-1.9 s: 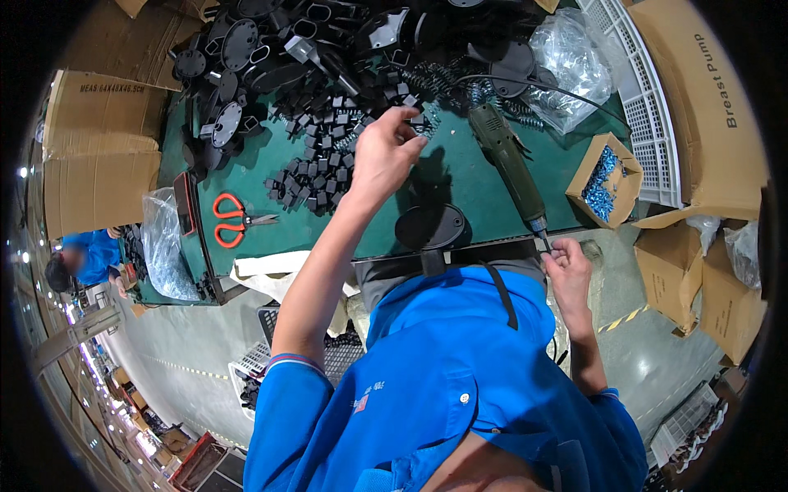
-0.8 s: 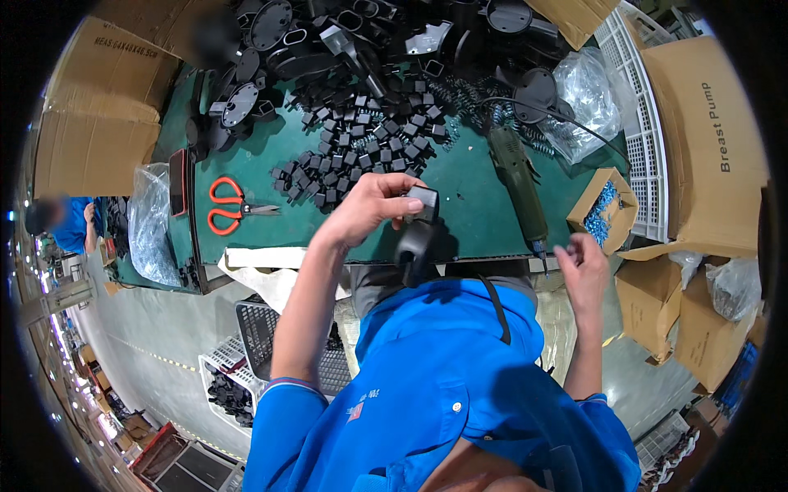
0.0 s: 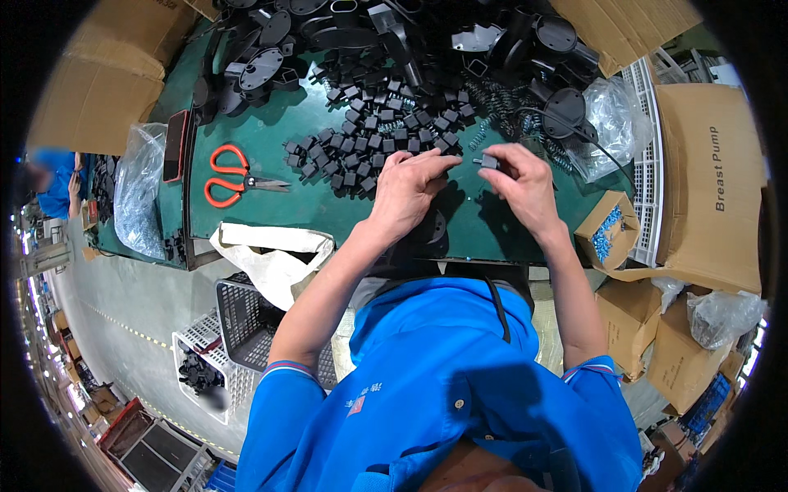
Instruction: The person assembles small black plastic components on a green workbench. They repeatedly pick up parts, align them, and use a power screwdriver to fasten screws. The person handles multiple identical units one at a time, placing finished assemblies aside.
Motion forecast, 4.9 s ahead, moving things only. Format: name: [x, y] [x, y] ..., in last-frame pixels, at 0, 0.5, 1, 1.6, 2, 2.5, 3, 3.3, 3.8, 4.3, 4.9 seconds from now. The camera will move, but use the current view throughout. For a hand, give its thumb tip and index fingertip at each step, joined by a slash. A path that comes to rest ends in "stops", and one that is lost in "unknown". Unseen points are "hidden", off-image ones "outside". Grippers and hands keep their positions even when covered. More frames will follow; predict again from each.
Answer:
green electric screwdriver: [536, 194] [536, 194] [536, 194] [536, 194] [536, 194] [536, 194] [536, 194] [536, 194] [593, 186] [600, 190] [585, 195]
black plastic oval bracket: [427, 234] [428, 230] [432, 228] [442, 230] [451, 250] [446, 239] [445, 240] [427, 227] [428, 223] stops
small black plastic block: [489, 162] [460, 178] [449, 184] [450, 195] [459, 217] [453, 210] [459, 218] [467, 221] [470, 214] [474, 214] [476, 215]
left hand: [442, 183]/[455, 162] [424, 192]/[416, 146] [425, 211]/[407, 183] [423, 218]/[434, 197] [438, 233]/[448, 206] [449, 228]/[449, 198] [458, 234]/[458, 203] [452, 230]/[456, 198] [457, 224]/[461, 189] [463, 222]/[462, 193] [462, 219]/[461, 201]
right hand: [483, 174]/[486, 157] [457, 190]/[464, 170] [450, 197]/[452, 178] [449, 209]/[454, 193] [460, 228]/[470, 219] [465, 224]/[466, 209] [473, 224]/[468, 210] [524, 208]/[544, 185] [566, 217]/[569, 166] [553, 188]/[578, 136] [514, 199]/[543, 146]

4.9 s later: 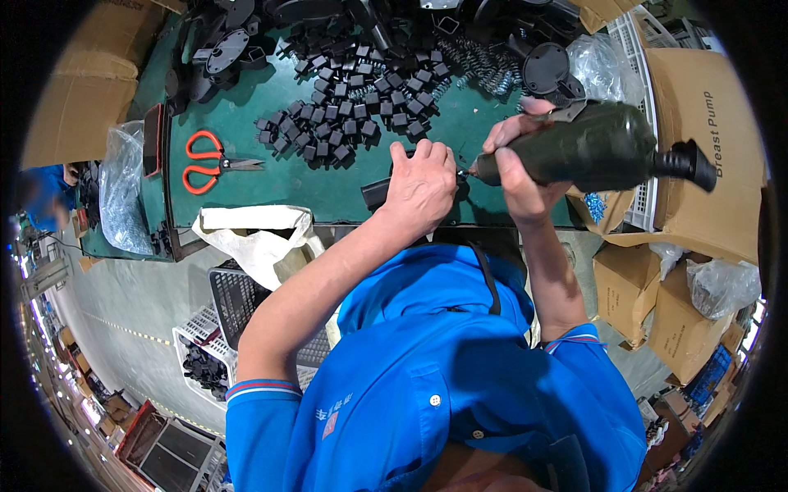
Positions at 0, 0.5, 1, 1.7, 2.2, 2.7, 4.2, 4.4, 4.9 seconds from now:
green electric screwdriver: [573, 148] [571, 151] [515, 146] [524, 167] stops
black plastic oval bracket: [412, 188] [414, 189] [375, 264] hidden hidden hidden hidden hidden hidden
black plastic oval bracket: [371, 18] [371, 18] [371, 18] [361, 6] [410, 176] [444, 193] stops
small black plastic block: hidden hidden hidden hidden hidden hidden [369, 136] [369, 138] [424, 188]
small metal coil spring: hidden hidden hidden hidden hidden [437, 66] [456, 154] stops
left hand: [446, 184]/[443, 165] [448, 186]/[445, 158] [375, 239]/[375, 205] [384, 5]/outside [374, 165]/[391, 138] [442, 92]/[438, 86] [369, 146]/[367, 132] [369, 152]/[365, 130] [416, 203]/[410, 147]
right hand: [495, 156]/[522, 97] [502, 174]/[514, 92] [511, 178]/[534, 147] [600, 193]/[605, 193] [602, 190]/[609, 192] [530, 272]/[536, 268] [527, 265]/[535, 253] [526, 267]/[536, 252] [513, 240]/[519, 204]

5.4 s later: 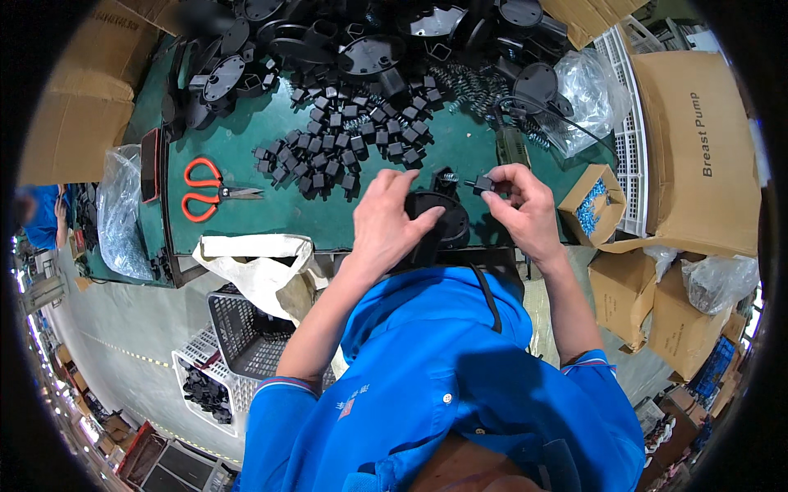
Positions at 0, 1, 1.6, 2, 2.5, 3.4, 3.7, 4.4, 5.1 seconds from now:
green electric screwdriver: [515, 156] [515, 156] [515, 156] [515, 156] [515, 156] [515, 156] [515, 156] [541, 176] [582, 144]
black plastic oval bracket: [440, 220] [442, 219] [460, 214] [462, 248] [464, 255] [437, 220] [434, 218] [419, 210] [419, 209]
small black plastic block: [484, 184] [475, 166] [468, 176] [460, 212] [471, 205] [447, 197] [449, 197] [459, 197] [463, 199]
left hand: [431, 210]/[412, 171] [442, 215]/[427, 181] [426, 181]/[435, 180] [442, 230]/[444, 203] [442, 217]/[457, 205] [445, 209]/[444, 173] [444, 216]/[442, 187] [445, 208]/[444, 179] [453, 205]/[450, 188]
right hand: [486, 199]/[491, 184] [469, 168]/[476, 159] [465, 183]/[470, 167] [464, 220]/[470, 200] [472, 214]/[484, 197] [462, 202]/[460, 188] [461, 205]/[460, 194] [519, 207]/[526, 178] [528, 149]/[541, 121]

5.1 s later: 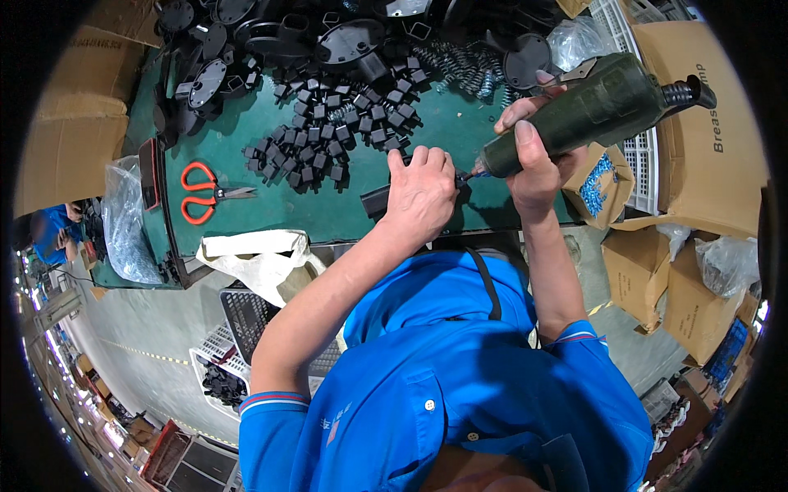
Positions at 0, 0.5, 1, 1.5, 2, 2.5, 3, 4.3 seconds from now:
green electric screwdriver: [573, 117] [565, 98] [563, 115] [568, 116] [555, 116] [560, 113] [561, 114] [544, 100]
right hand: [517, 126]/[530, 94] [524, 99]/[537, 65] [535, 109]/[545, 79] [538, 109]/[532, 104] [518, 111]/[531, 80] [525, 105]/[523, 103] [525, 107]/[524, 103] [476, 109]/[488, 101]

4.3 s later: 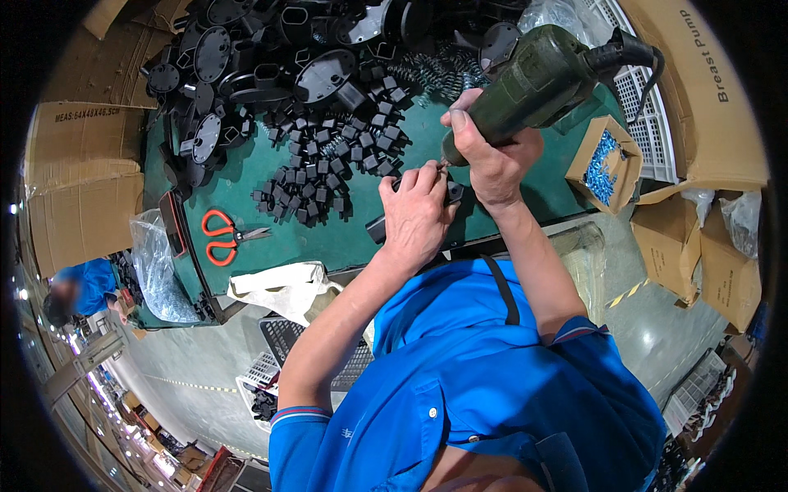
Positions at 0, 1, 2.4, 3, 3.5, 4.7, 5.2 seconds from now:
green electric screwdriver: [523, 92] [564, 137] [531, 147] [512, 158] [524, 166] stops
left hand: [452, 207]/[444, 174] [452, 204]/[445, 174] [454, 198]/[446, 180] [417, 234]/[408, 192] [310, 211]/[288, 188] [373, 161]/[369, 147] [430, 95]/[423, 89]
right hand: [450, 120]/[460, 110] [492, 161]/[512, 97] [459, 198]/[448, 112] [520, 192]/[538, 148] [602, 157]/[609, 152] [573, 250]/[572, 248] [569, 249]/[576, 240]

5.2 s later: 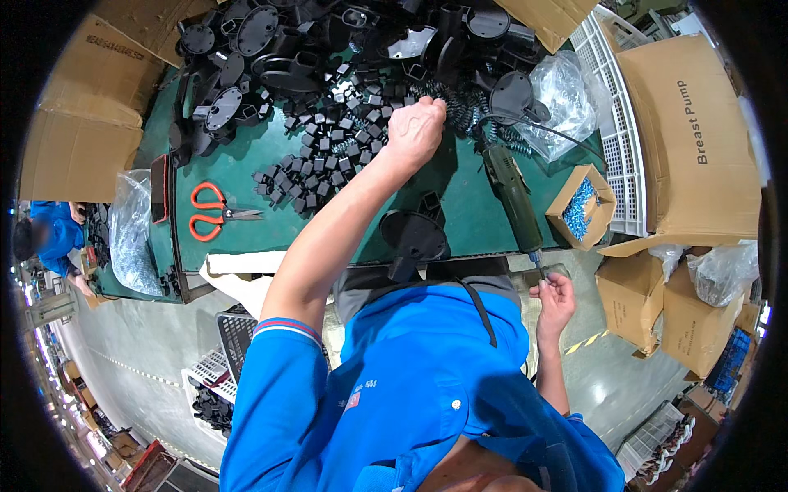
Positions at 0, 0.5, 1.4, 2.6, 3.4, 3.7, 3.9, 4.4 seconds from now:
black plastic oval bracket: [414, 235] [414, 235] [423, 242] [427, 240] [447, 276] [434, 245] [427, 240] [412, 232]
small black plastic block: hidden [493, 165] [440, 153] [445, 205] [449, 243] [435, 220] [432, 216] [444, 219]
small metal coil spring: [436, 103] [434, 189] [435, 200] hidden hidden hidden hidden hidden
left hand: [438, 123]/[433, 117] [435, 198]/[434, 182] [436, 208]/[428, 196] [419, 210]/[423, 210] [421, 247]/[437, 234] [425, 238]/[428, 204] [433, 232]/[430, 199] [437, 234]/[436, 208]
right hand: [540, 282]/[547, 274] [491, 178]/[493, 168] [446, 160]/[440, 146] [444, 215]/[446, 202] [446, 256]/[449, 240] [446, 231]/[442, 215] [447, 221]/[441, 209] [468, 232]/[462, 210]

